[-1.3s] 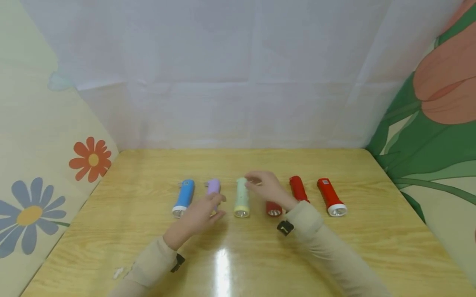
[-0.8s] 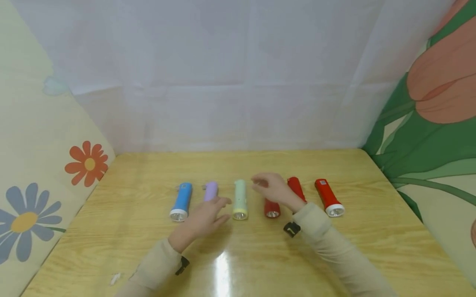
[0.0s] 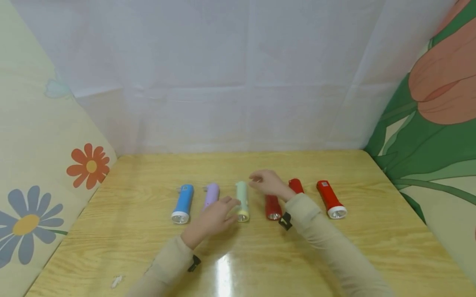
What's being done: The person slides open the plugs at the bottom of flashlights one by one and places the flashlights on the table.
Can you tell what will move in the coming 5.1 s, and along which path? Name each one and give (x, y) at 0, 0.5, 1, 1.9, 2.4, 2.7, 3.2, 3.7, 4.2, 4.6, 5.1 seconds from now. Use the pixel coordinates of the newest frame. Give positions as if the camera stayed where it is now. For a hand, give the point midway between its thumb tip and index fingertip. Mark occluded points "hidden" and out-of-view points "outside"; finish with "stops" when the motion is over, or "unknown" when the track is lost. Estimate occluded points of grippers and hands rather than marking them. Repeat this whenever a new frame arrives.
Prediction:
right hand: (251, 181) (247, 182) (244, 183) (244, 184) (247, 189) (246, 187) (243, 189) (243, 187) (243, 185) (244, 183) (246, 180)

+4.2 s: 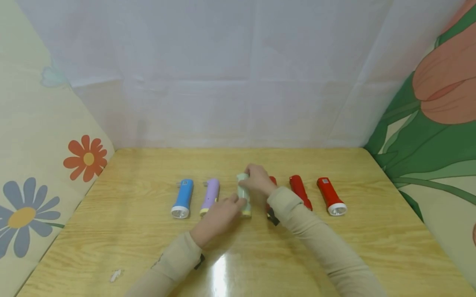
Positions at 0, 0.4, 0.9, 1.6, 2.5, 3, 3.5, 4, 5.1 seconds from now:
right hand: (244, 181) (245, 179) (247, 177) (246, 177) (249, 171) (248, 174) (246, 177) (248, 182) (247, 193)

